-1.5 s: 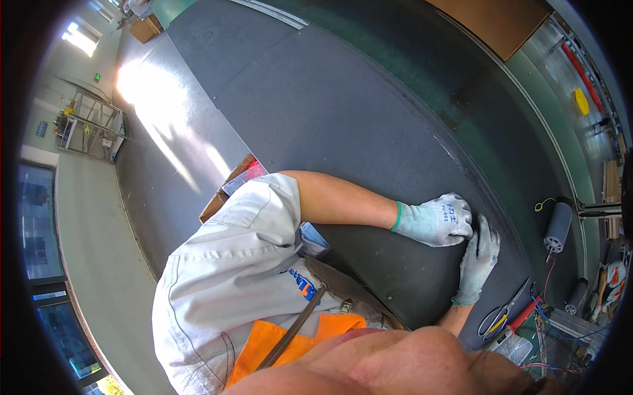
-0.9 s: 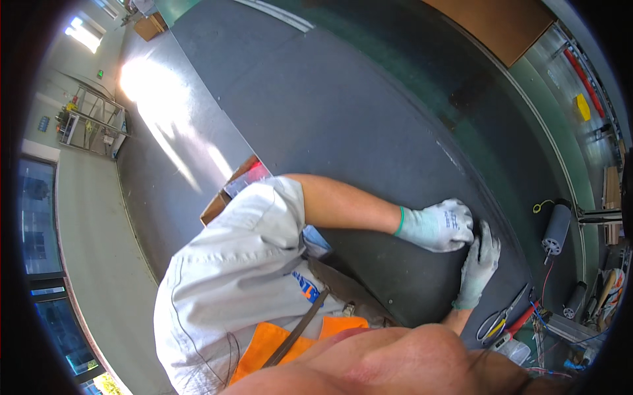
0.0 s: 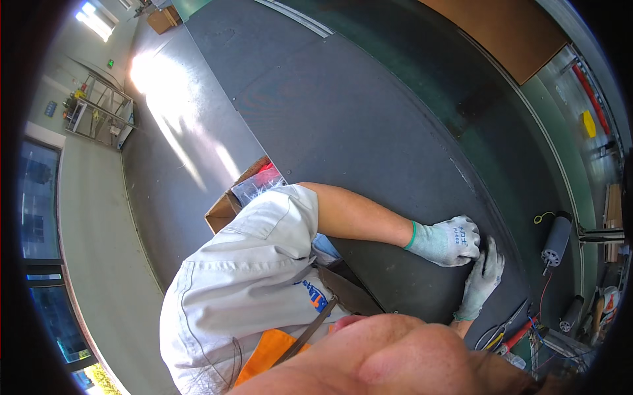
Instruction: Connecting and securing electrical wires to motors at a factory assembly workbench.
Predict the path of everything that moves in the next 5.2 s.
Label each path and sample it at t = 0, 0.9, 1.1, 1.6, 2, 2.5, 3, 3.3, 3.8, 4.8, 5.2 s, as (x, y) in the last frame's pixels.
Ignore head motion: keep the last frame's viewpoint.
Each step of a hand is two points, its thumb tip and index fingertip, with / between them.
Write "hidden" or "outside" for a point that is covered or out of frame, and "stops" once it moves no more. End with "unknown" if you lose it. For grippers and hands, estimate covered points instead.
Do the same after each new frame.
gray cylindrical motor with wires: (557, 239) (557, 239) (557, 239) (557, 239) (557, 239) (557, 239) (557, 239) (557, 239) (557, 239) (556, 208) (549, 203)
right hand: (484, 254)/(491, 238) (484, 255)/(490, 239) (483, 255)/(490, 239) (482, 256)/(488, 239) (482, 256)/(489, 238) (482, 256)/(489, 238) (482, 256)/(489, 238) (482, 256)/(489, 238) (483, 256)/(489, 238) (531, 229)/(552, 225) (540, 221)/(554, 218)

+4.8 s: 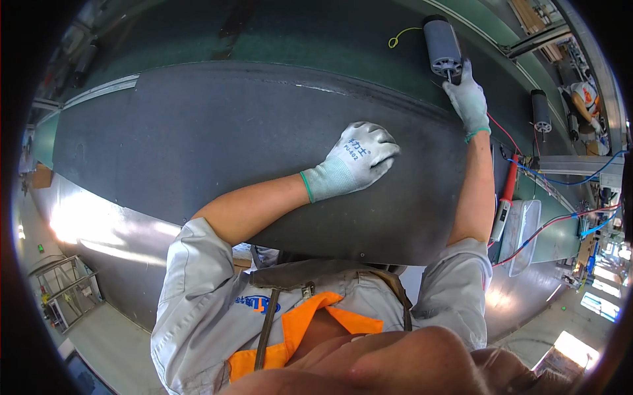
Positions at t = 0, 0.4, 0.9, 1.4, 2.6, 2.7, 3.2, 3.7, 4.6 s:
gray cylindrical motor with wires: (442, 45) (434, 46) (371, 36) (312, 241) (321, 213) (305, 201) (312, 205) (320, 216) (314, 235)
white zip tie: hidden hidden hidden hidden hidden hidden hidden (557, 230) (315, 181)
left hand: (384, 160)/(392, 152) (393, 168)/(397, 159) (360, 104)/(358, 84) (306, 145)/(303, 117) (308, 124)/(291, 142) (296, 123)/(295, 133) (293, 146)/(287, 138) (306, 187)/(281, 179) (304, 161)/(292, 181)
right hand: (442, 78)/(462, 60) (446, 65)/(460, 53) (367, 62)/(377, 45) (326, 238)/(313, 213) (220, 286)/(223, 260) (329, 272)/(319, 240) (511, 204)/(515, 200) (556, 233)/(555, 220) (343, 190)/(321, 168)

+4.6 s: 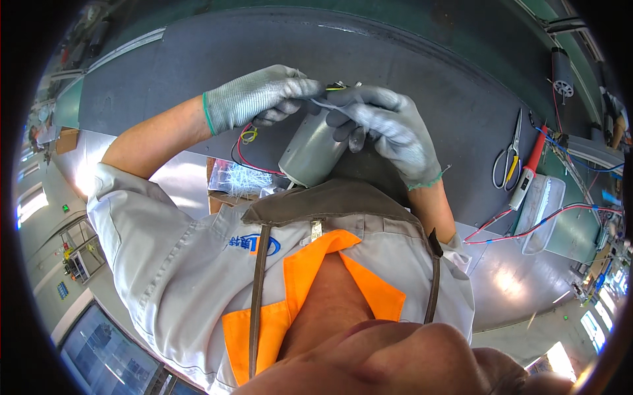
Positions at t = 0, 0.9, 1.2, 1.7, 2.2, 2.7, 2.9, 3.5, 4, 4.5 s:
gray cylindrical motor with wires: (316, 145) (309, 148) (311, 147) (333, 149) (333, 149) (350, 153) (352, 155) (331, 159) (338, 154) (332, 154)
white zip tie: (331, 106) (316, 104) (329, 79) (363, 89) (375, 104) (383, 118) (398, 113) (373, 127) (385, 75) (396, 85)
metal scissors with yellow grip: (512, 151) (512, 151) (512, 151) (512, 151) (512, 151) (512, 151) (512, 151) (512, 151) (512, 151) (453, 193)
left hand: (321, 85)/(310, 104) (310, 95)/(292, 123) (322, 86)/(320, 92) (343, 98)/(345, 90) (367, 104)/(373, 97) (360, 116)/(370, 90) (362, 125)/(367, 113) (347, 130)/(358, 118) (349, 127)/(357, 108) (414, 90)/(400, 83)
right hand: (353, 110)/(336, 91) (332, 132)/(324, 109) (336, 123)/(333, 100) (374, 97)/(383, 67) (380, 107)/(374, 88) (407, 122)/(407, 121) (426, 110)/(423, 112) (397, 105)/(391, 116) (495, 122)/(499, 116) (448, 223)/(469, 197)

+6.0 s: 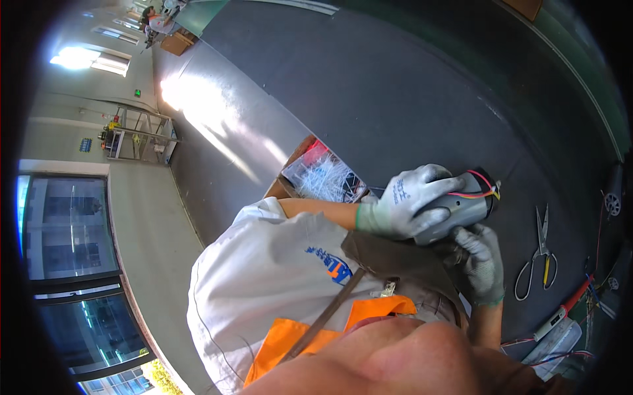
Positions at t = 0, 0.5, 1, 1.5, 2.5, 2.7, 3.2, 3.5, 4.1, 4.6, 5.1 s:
gray cylindrical motor with wires: (455, 205) (547, 57) stops
red and white test probe: (565, 308) (565, 308) (565, 308) (565, 308) (565, 308) (565, 308) (565, 308) (565, 308) (565, 308) (576, 201) (552, 119)
blue cable with alligator clip: hidden hidden (593, 297) (507, 237) (546, 217) (549, 199) (552, 184) (551, 176) (513, 116) (526, 134) (536, 139)
left hand: (446, 210)/(459, 172) (497, 85)/(501, 87) (515, 124)/(518, 127) (530, 138)/(532, 136) (530, 120)/(533, 132) (542, 126)/(545, 136) (550, 123)/(549, 128) (546, 121)/(545, 127) (515, 79)/(524, 90) (521, 87)/(531, 97) (526, 92)/(539, 100)
right hand: (468, 220)/(455, 222) (507, 167)/(514, 153) (600, 303)/(602, 299) (488, 225)/(484, 210) (540, 194)/(554, 171) (546, 173)/(556, 150) (548, 161)/(557, 135) (548, 154)/(556, 130) (569, 260)/(583, 262) (573, 229)/(580, 214) (554, 130)/(558, 127)

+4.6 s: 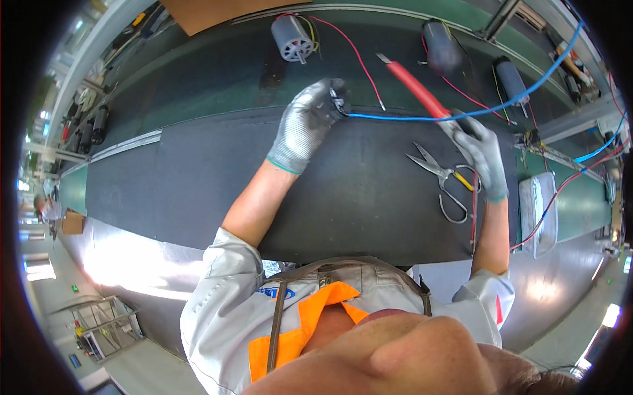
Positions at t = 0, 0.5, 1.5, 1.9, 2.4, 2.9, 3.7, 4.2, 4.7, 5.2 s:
red and white test probe: (440, 114) (368, 76) (502, 178) stops
blue cable with alligator clip: (351, 115) (360, 112) (335, 135) hidden hidden hidden hidden hidden hidden hidden
left hand: (319, 85)/(333, 83) (325, 85)/(341, 80) (306, 80)/(312, 84) (324, 119)/(314, 96) (361, 153)/(362, 132) (360, 154)/(362, 137) (360, 155)/(361, 141) (360, 156)/(361, 144) stops
right hand: (458, 134)/(455, 116) (379, 81)/(382, 73) (418, 142)/(399, 124) (424, 160)/(421, 143) (477, 145)/(479, 133) stops

